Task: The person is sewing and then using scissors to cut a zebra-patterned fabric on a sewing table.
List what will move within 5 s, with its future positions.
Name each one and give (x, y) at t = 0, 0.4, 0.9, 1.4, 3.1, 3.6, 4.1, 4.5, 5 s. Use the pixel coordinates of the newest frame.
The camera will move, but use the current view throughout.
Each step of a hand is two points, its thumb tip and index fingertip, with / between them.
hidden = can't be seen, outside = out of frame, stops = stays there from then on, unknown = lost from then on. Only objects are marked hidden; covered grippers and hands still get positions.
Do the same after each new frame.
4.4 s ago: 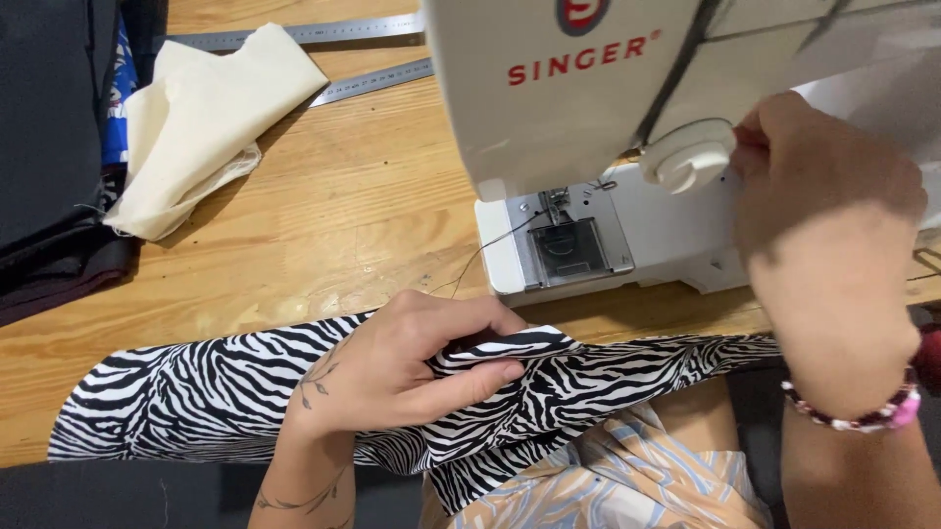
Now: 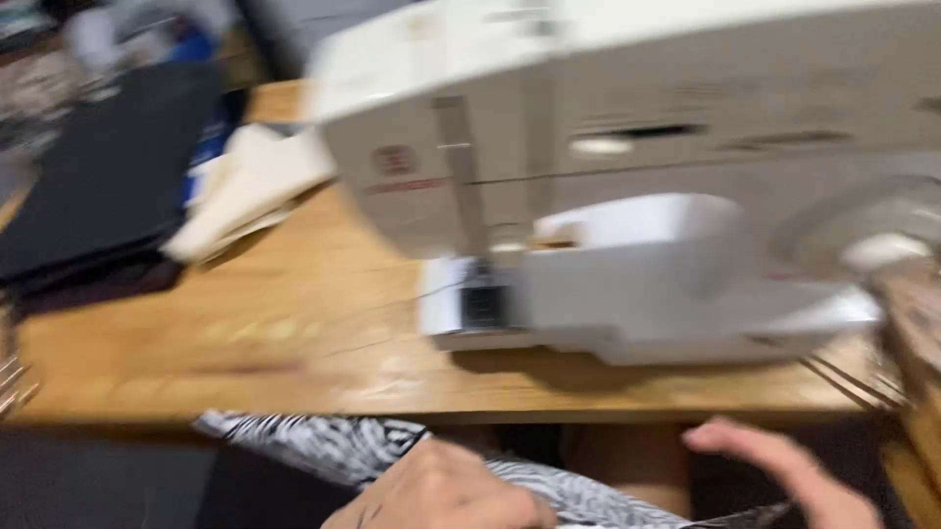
zebra-patterned fabric: (404, 448) (505, 402) (494, 361) (489, 363) (509, 375) (453, 318) (452, 322) (476, 352) (473, 348)
left hand: (544, 522)/outside (391, 362)/(391, 315) (422, 302)/(449, 282) (424, 242)/(431, 256) (474, 350)/(488, 279) (441, 321)/(443, 303) (436, 317)/(442, 307) (439, 328)/(450, 317) (436, 324)/(457, 316)
right hand: outside/(709, 442) (694, 388)/(692, 353) (573, 313)/(568, 290) (541, 283)/(538, 253) (572, 285)/(546, 256) unknown

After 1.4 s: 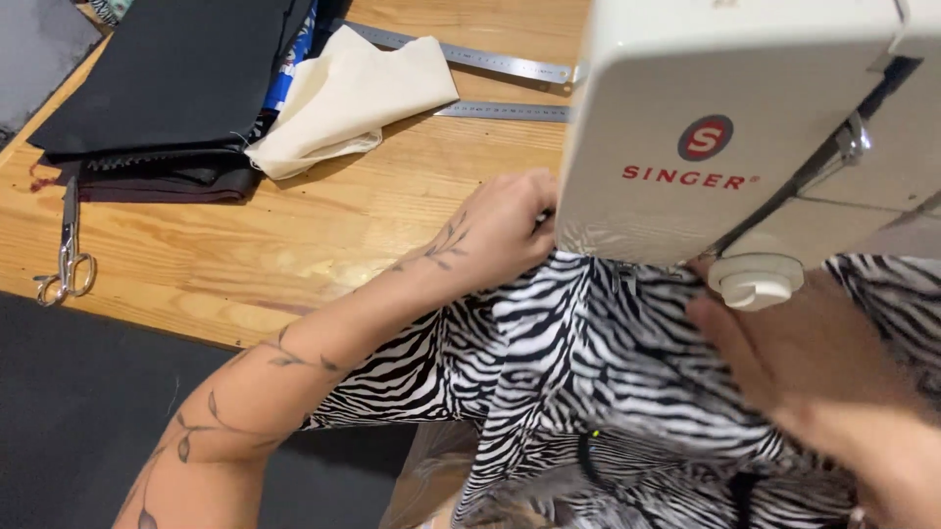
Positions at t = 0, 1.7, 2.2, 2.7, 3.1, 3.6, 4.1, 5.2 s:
zebra-patterned fabric: (603, 375) (648, 407) (621, 340) (620, 345) (618, 375) (621, 372) (616, 377) (612, 390)
left hand: (552, 219)/(556, 236) (634, 381)/(681, 303) (607, 340)/(606, 316) (599, 334)/(603, 320) (600, 347)/(610, 335) (599, 343)/(617, 334) (600, 347)/(625, 335) (596, 357)/(624, 344)
right hand: (695, 301)/(685, 259) (723, 307)/(699, 266) unknown

